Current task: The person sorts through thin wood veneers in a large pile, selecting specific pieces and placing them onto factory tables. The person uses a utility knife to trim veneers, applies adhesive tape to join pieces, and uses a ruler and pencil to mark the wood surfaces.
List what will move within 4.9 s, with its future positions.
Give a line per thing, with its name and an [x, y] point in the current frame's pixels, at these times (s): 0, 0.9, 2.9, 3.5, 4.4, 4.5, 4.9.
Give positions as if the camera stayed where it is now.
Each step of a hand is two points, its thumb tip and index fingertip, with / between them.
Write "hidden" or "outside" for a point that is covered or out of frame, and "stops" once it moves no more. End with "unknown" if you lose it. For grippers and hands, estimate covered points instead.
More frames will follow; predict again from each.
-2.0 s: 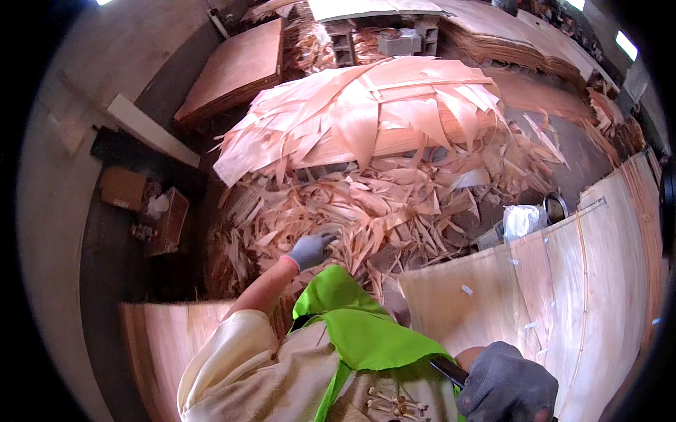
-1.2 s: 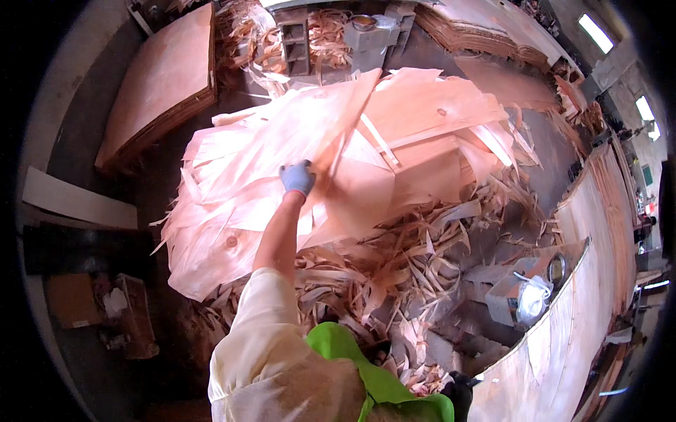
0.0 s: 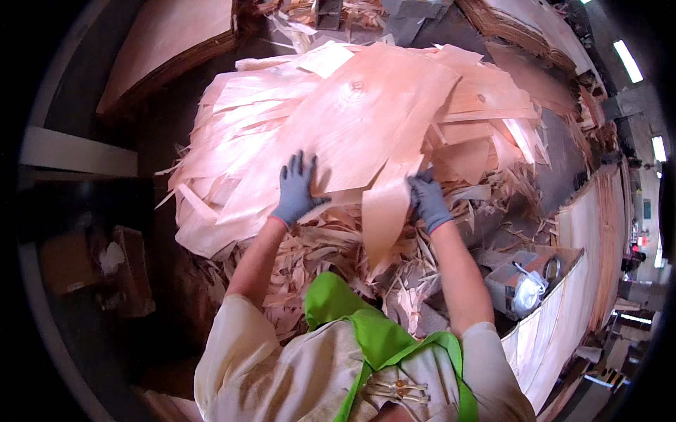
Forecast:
utility knife: [425, 175] [495, 249] [280, 351] outside outside outside outside
wide veneer piece with a knot: [343, 127] [433, 177] hidden hidden hidden hidden hidden
narrow tapered veneer strip: [389, 200] [469, 239] outside outside outside outside outside
left hand: [327, 194]/[311, 153] [394, 201]/[393, 172] outside outside outside outside outside
right hand: [409, 178]/[411, 180] [482, 247]/[486, 246] [287, 347]/[285, 346] outside outside outside outside

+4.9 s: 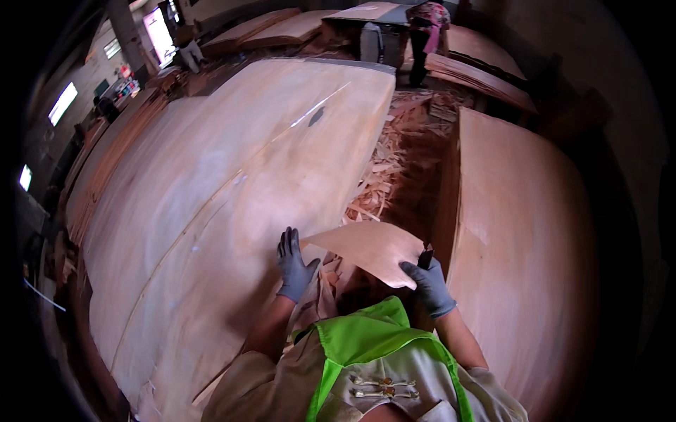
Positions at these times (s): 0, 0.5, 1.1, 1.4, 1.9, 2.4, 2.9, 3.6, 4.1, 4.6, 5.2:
utility knife: [426, 257] [427, 146] [378, 120] [361, 120] [339, 105] [336, 100] [332, 99] [294, 151] [330, 111] [322, 123] [304, 140]
narrow tapered veneer strip: [368, 247] [361, 175] [329, 146] [317, 141] [320, 135] [319, 131] [316, 131] [314, 133] [316, 131] [312, 137] [317, 126]
left hand: [315, 258]/[296, 230] [312, 188]/[312, 185] [291, 155]/[288, 154] [280, 150]/[277, 152] [308, 146]/[296, 141] [309, 139]/[295, 137] [314, 140]/[301, 141] [306, 146]/[296, 146] [303, 145]/[295, 141] [304, 148]/[295, 148] [307, 142]/[297, 140]
right hand: [405, 265]/[404, 247] [416, 149]/[411, 147] [368, 125]/[368, 128] [351, 120]/[354, 122] [333, 109]/[336, 110] [330, 106]/[333, 108] [327, 103]/[329, 105] [298, 144]/[298, 145] [333, 108]/[333, 110] [329, 122]/[322, 123] [315, 141]/[313, 143]

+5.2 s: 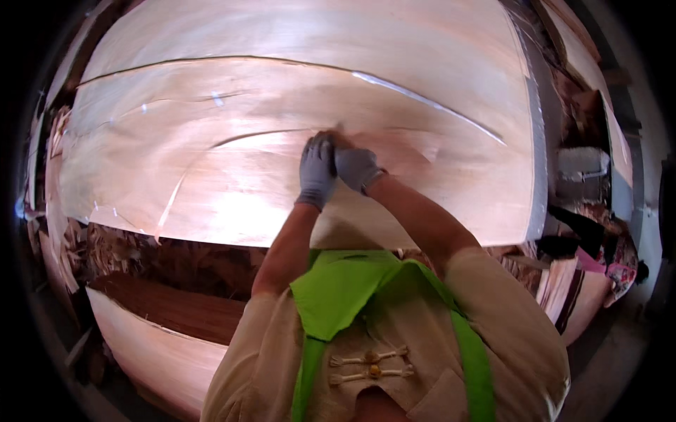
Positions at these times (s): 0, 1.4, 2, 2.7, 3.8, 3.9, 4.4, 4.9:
utility knife: [342, 140] [442, 142] [454, 251] [376, 134] [484, 317] [490, 327] [532, 256] [524, 169]
narrow tapered veneer strip: [380, 151] [381, 160] [380, 159] [336, 150] stops
left hand: [329, 153]/[325, 135] [332, 157]/[341, 142] [332, 157]/[337, 144] [267, 148]/[267, 146] [433, 174]/[429, 151] [470, 184]/[477, 165] [491, 211]/[497, 192] [489, 214]/[494, 193]
right hand: [343, 161]/[344, 156] [446, 153]/[447, 140] [450, 248]/[451, 248] [378, 146]/[380, 142] [482, 315]/[480, 314] [485, 324]/[484, 324] [528, 255]/[525, 252] [521, 173]/[521, 172]

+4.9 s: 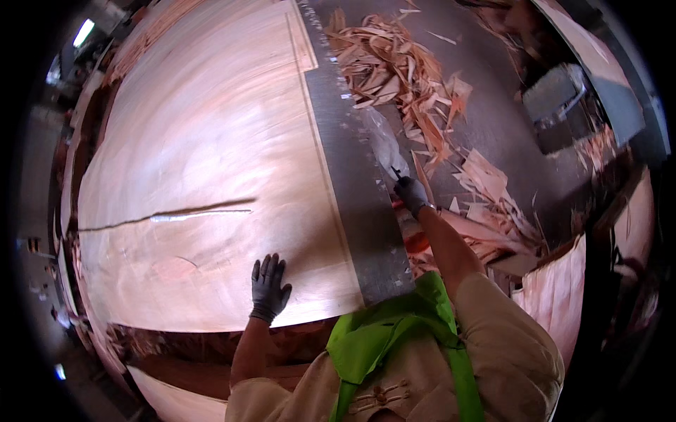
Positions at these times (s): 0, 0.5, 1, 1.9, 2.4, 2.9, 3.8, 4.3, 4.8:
utility knife: [398, 176] [474, 215] [535, 192] [465, 217] [448, 197] [420, 208] [418, 275] [381, 369] [366, 330]
white tape strip: hidden hidden [435, 125] [468, 234] [444, 225] [409, 197] [379, 365] [372, 378] [368, 376]
left hand: [289, 287]/[282, 263] [458, 217]/[461, 195] [474, 161]/[471, 153] [475, 244]/[463, 229] [431, 249]/[430, 248] [401, 230]/[390, 242] [402, 335]/[399, 336] [363, 401]/[349, 402] [366, 390]/[365, 391]
right hand: [393, 186]/[397, 182] [477, 220]/[473, 217] [545, 199]/[543, 198] [471, 226]/[475, 219] [449, 198]/[454, 191] [415, 209]/[415, 216] [425, 274]/[418, 281] [382, 377]/[385, 373] [355, 337]/[360, 338]

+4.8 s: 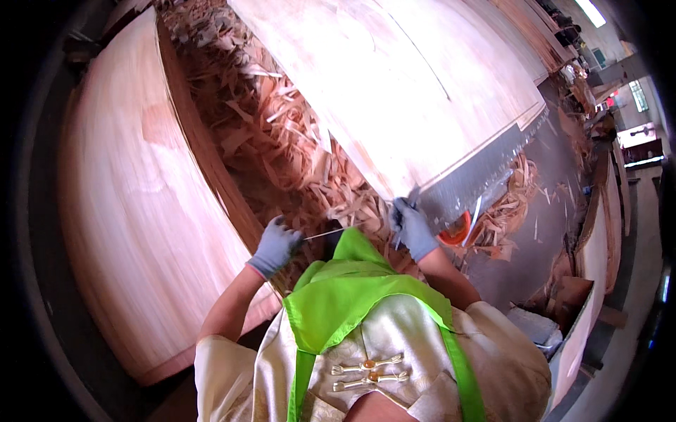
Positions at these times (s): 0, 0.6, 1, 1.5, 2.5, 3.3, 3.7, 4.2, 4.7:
utility knife: [408, 206] [382, 98] [372, 70] [375, 73] [340, 29] [361, 56] [352, 71] [456, 264] hidden
white tape strip: [333, 232] [366, 106] [361, 64] [342, 80] [305, 37] [321, 51] [346, 64] [455, 250] hidden
left hand: [298, 241]/[294, 240] [356, 97]/[359, 96] [356, 35]/[362, 35] [362, 54]/[375, 56] [329, 21]/[341, 20] [338, 41]/[351, 41] [332, 37]/[348, 43] [305, 56]/[323, 50] [264, 81]/[270, 70]
right hand: [394, 199]/[393, 204] [366, 101]/[365, 105] [363, 69]/[359, 70] [363, 69]/[358, 71] [336, 27]/[331, 30] [350, 52]/[345, 56] [343, 66]/[339, 69] [450, 261]/[455, 257] [443, 233]/[454, 235]

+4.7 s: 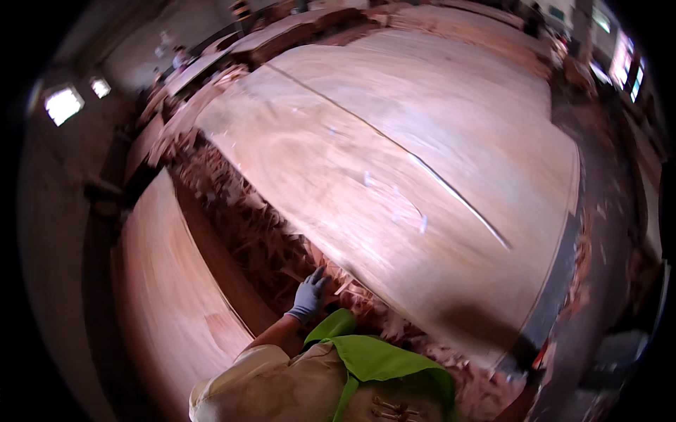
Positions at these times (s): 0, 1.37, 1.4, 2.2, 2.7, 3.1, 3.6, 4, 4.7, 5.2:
utility knife: hidden [266, 158] [262, 156] [228, 120] [238, 132] [236, 119] [229, 89] [263, 73] [266, 74] [243, 81]
large cracked veneer sheet: [401, 158] [401, 158] [401, 158] [401, 158] [401, 158] [401, 158] [401, 158] [401, 158] [274, 57] [275, 62]
left hand: [329, 291]/[330, 277] [191, 228]/[188, 220] [190, 222]/[188, 213] [162, 176]/[160, 170] [170, 134]/[171, 129] [183, 120]/[184, 116] [202, 92]/[204, 89] [232, 68]/[234, 64] [290, 53]/[293, 51] [299, 56]/[303, 56]
right hand: [528, 353]/[538, 347] [266, 164]/[262, 161] [262, 162]/[257, 158] [227, 121]/[225, 124] [240, 130]/[237, 132] [237, 119]/[236, 119] [227, 90]/[230, 90] [261, 74]/[266, 72] [265, 73]/[266, 75] [247, 80]/[246, 81]

